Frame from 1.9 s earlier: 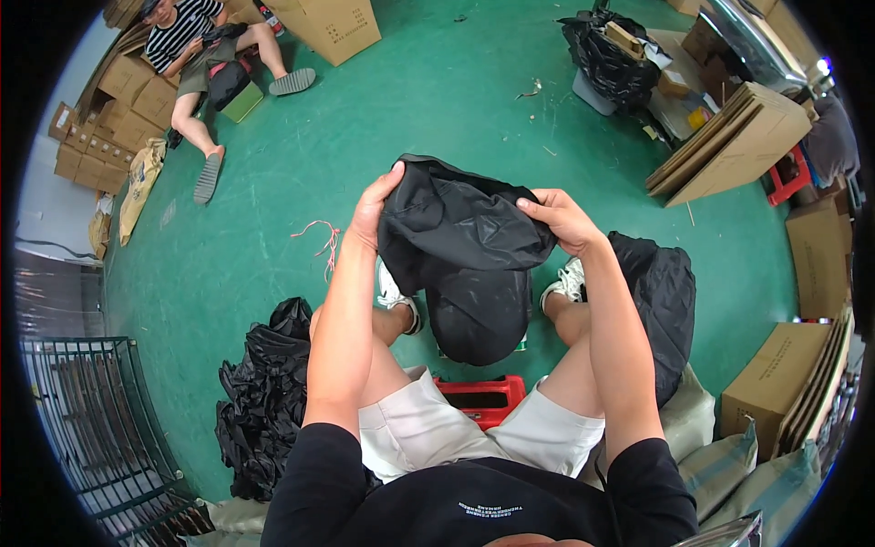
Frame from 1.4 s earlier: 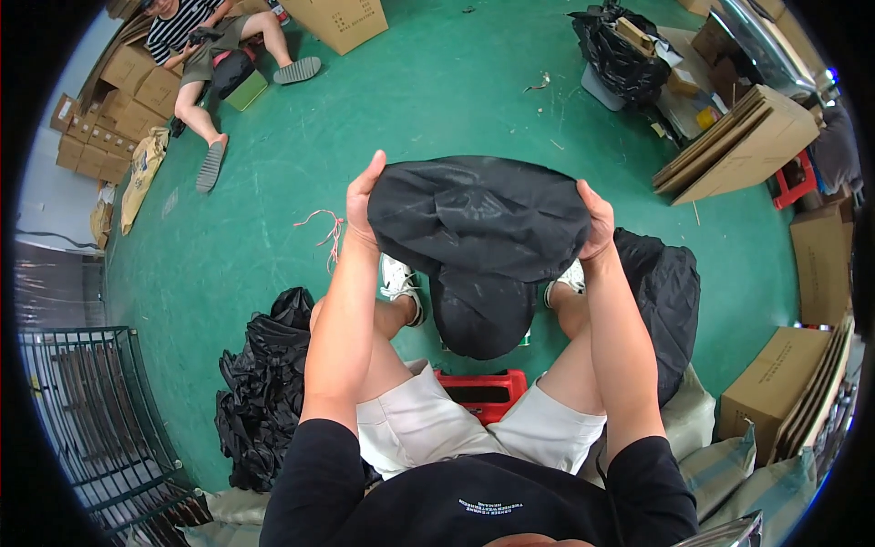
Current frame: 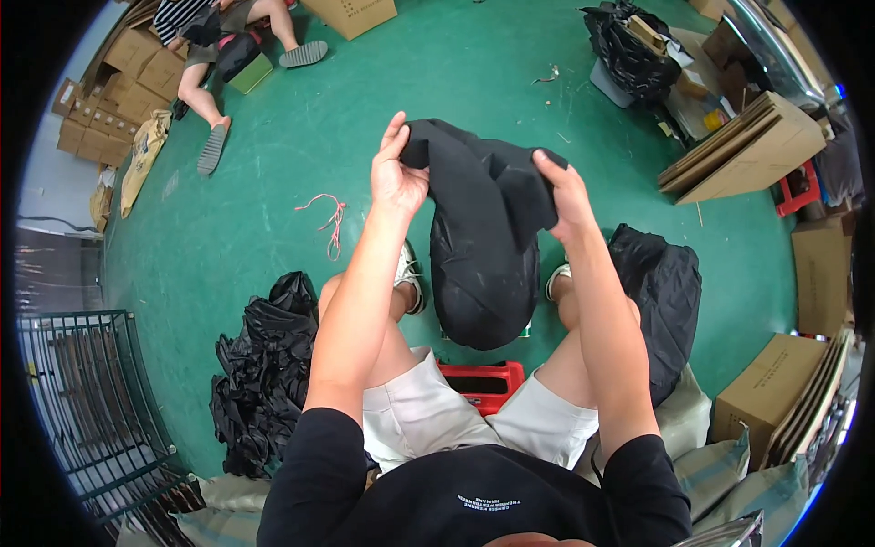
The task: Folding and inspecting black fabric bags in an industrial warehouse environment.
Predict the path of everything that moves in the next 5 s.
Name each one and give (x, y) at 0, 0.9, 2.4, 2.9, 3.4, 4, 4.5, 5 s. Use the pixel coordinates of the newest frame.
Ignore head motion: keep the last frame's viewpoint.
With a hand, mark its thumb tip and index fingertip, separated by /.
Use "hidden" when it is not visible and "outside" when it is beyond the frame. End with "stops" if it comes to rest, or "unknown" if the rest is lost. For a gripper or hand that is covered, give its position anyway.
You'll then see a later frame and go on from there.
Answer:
black fabric bag: (481, 185) (497, 164) (494, 267) (489, 277) (486, 287) stops
black fabric bag: hidden hidden hidden hidden hidden hidden (341, 411) (315, 395)
left hand: (406, 132)/(402, 114) (450, 124)/(448, 113) (458, 290)/(439, 288) (465, 306)/(440, 305) (459, 330)/(457, 329) (255, 369)/(261, 360) (364, 421)/(355, 418) (318, 405)/(322, 408)
right hand: (541, 151)/(523, 155) (560, 127)/(556, 120) (539, 290)/(537, 297) (530, 308)/(533, 313) (538, 293)/(547, 299) (624, 250)/(624, 259) (665, 256)/(669, 265) (653, 254)/(657, 262)

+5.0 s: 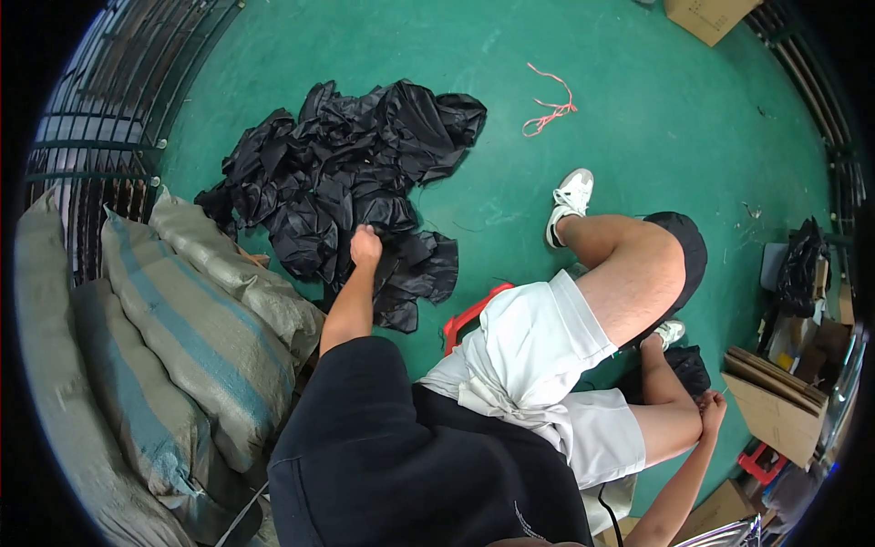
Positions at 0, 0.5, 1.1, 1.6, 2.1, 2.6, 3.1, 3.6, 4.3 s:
black fabric bag: (376, 215) (473, 132) (766, 322) (765, 242) (737, 252) (756, 273) (726, 255) (729, 271) (760, 249)
left hand: (370, 227)/(367, 232) (394, 59)/(420, 59) (726, 359)/(735, 357) (725, 246)/(744, 219) (744, 197)/(742, 206) (756, 250)/(739, 201) (713, 192)/(720, 189) (725, 203)/(727, 217) (745, 222)/(760, 196)
right hand: (708, 389)/(705, 395) (688, 363)/(687, 367) (769, 333)/(758, 311) (772, 253)/(757, 249) (768, 287)/(744, 265) (775, 310)/(775, 289) (757, 294)/(761, 276) (765, 320)/(767, 307) (772, 306)/(773, 291)

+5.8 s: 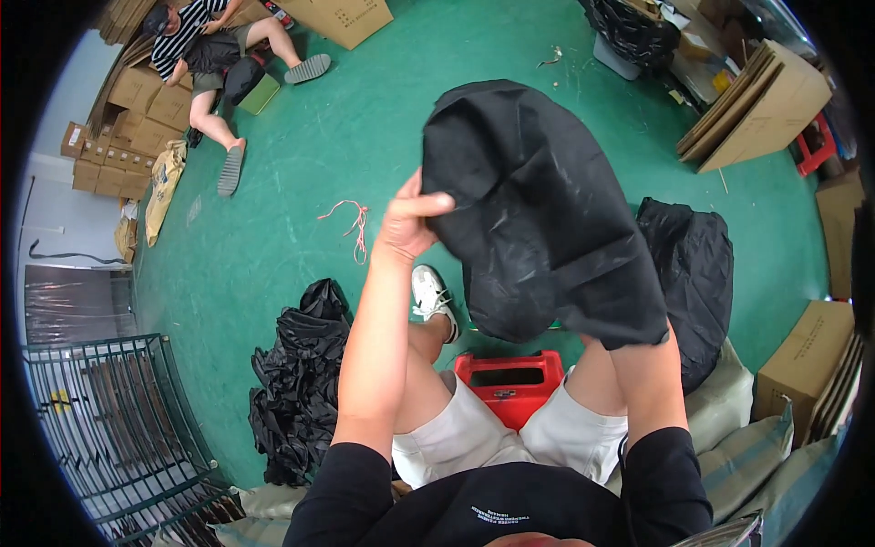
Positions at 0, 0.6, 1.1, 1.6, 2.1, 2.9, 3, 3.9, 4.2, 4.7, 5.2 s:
black fabric bag: (540, 205) (494, 167) (495, 136) (507, 178) (501, 179) (503, 170) (499, 165) (509, 237) (524, 245) (511, 244) (514, 246)
left hand: (430, 187)/(454, 152) (393, 171)/(412, 144) (350, 160)/(391, 128) (420, 159)/(450, 146) (456, 168)/(450, 138) (441, 136)/(450, 139) (435, 126)/(445, 127) (484, 267)/(483, 276) (516, 298)/(515, 311) (500, 302)/(501, 310) (512, 319)/(510, 329)
right hand: (558, 169)/(552, 149) (583, 131)/(563, 119) (612, 124)/(588, 109) (583, 130)/(562, 126) (562, 134)/(546, 142) (558, 127)/(554, 124) (554, 115)/(550, 114) (565, 232)/(567, 230) (583, 258)/(586, 251) (557, 286)/(561, 291) (509, 259)/(525, 260)

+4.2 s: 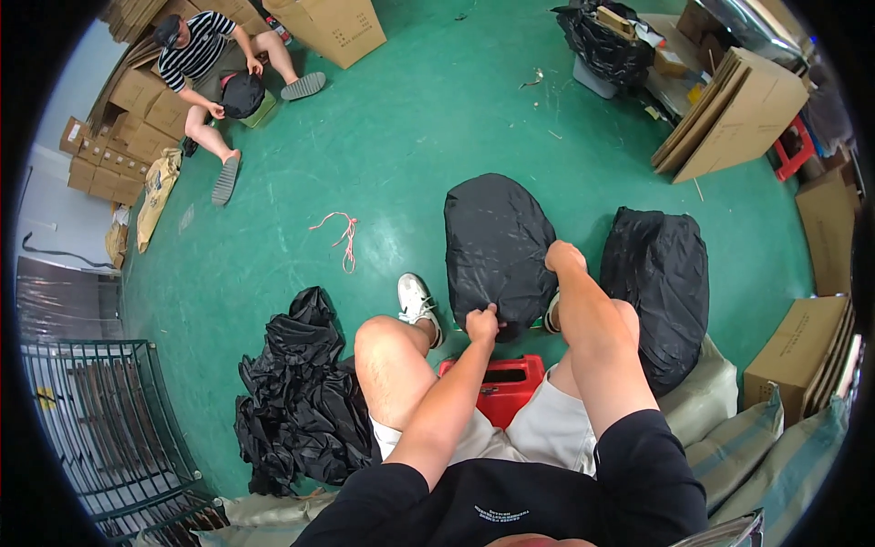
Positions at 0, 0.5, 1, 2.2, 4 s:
black fabric bag: hidden hidden hidden (386, 412) (467, 149)
left hand: (491, 303)/(491, 316) (475, 306)/(476, 315) (487, 323)/(486, 332) (411, 420)/(395, 415) (458, 169)/(458, 171)
right hand: (554, 261)/(557, 255) (530, 290)/(535, 295) (481, 261)/(497, 261) (492, 257)/(491, 245) (458, 190)/(450, 188)

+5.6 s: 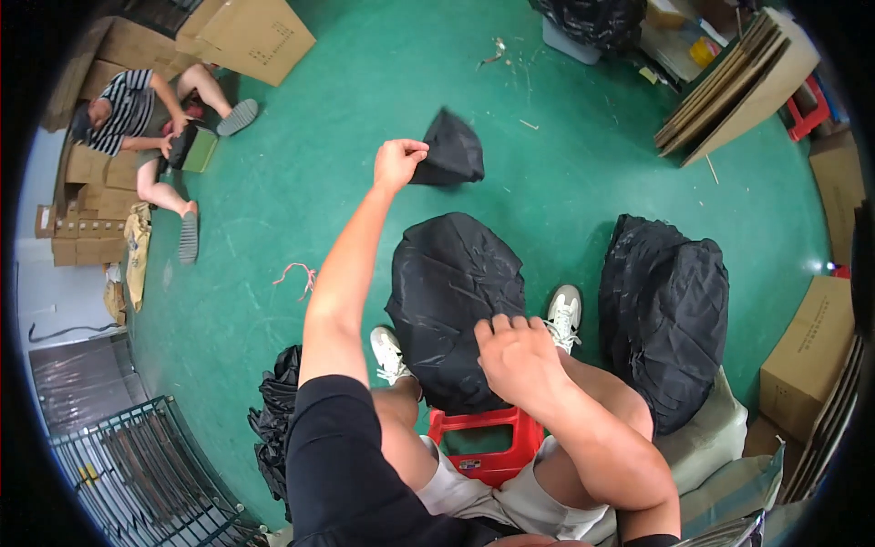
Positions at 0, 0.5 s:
black fabric bag: (448, 150) (428, 332)
left hand: (419, 158)/(419, 155) (390, 303)/(379, 283)
right hand: (496, 353)/(493, 336) (461, 294)/(457, 274)

